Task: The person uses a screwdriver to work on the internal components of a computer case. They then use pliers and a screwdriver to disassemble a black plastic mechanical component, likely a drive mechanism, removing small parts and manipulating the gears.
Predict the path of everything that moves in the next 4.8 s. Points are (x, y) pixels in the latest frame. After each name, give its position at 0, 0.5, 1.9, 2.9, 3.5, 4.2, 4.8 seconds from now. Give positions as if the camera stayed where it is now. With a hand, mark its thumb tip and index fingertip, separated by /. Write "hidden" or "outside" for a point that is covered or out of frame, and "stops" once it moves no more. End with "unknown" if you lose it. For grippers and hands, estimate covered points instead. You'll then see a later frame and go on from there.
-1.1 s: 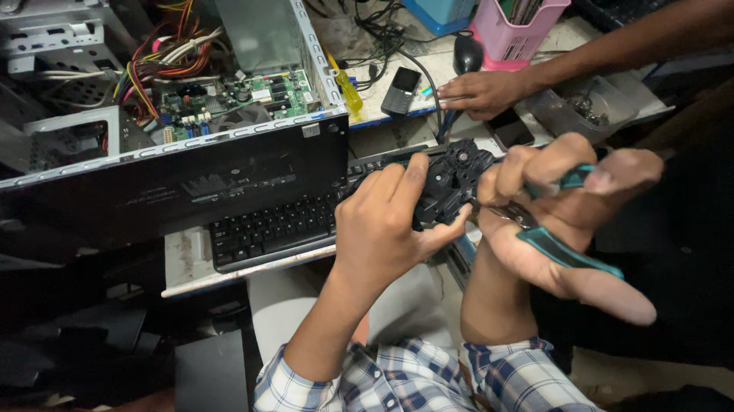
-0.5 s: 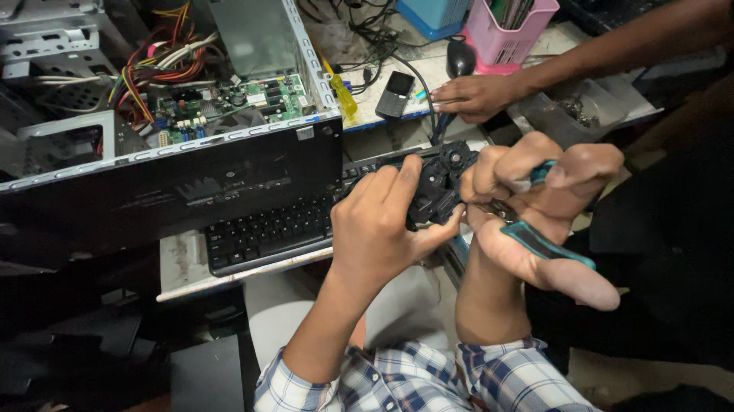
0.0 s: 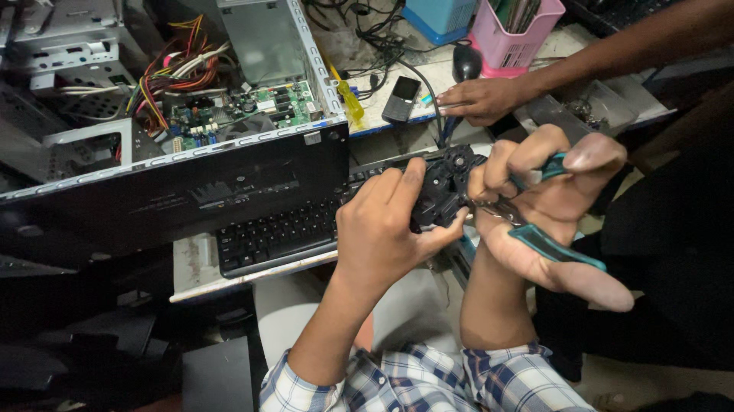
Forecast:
right hand: (624, 312)/(566, 161) (582, 334)/(566, 159) (616, 315)/(566, 183) (631, 315)/(580, 162) (632, 316)/(592, 165) (599, 314)/(572, 169) (592, 319)/(563, 185)

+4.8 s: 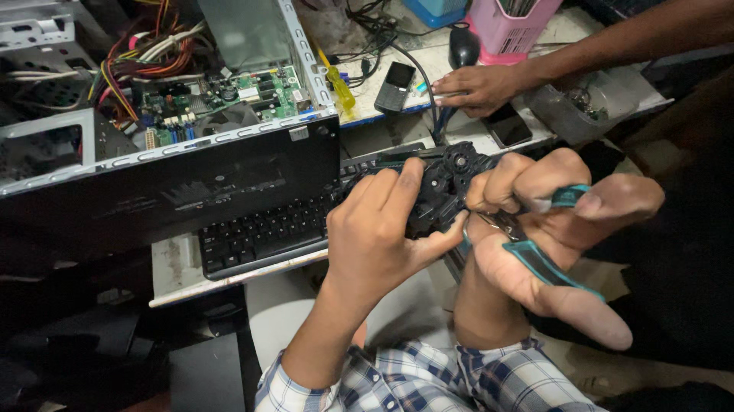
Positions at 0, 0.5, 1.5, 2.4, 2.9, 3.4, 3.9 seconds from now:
black plastic gear mechanism: (440, 188) (442, 190) (436, 187) (436, 187) (433, 185) (427, 187) (424, 185)
teal-handled pliers: (516, 231) (520, 234) (533, 222) (538, 216) (534, 214) (531, 213) (527, 197)
right hand: (612, 349)/(582, 198) (613, 347)/(587, 200) (669, 324)/(608, 153) (671, 315)/(611, 137) (673, 313)/(594, 141) (602, 247)/(552, 148) (680, 250)/(535, 144)

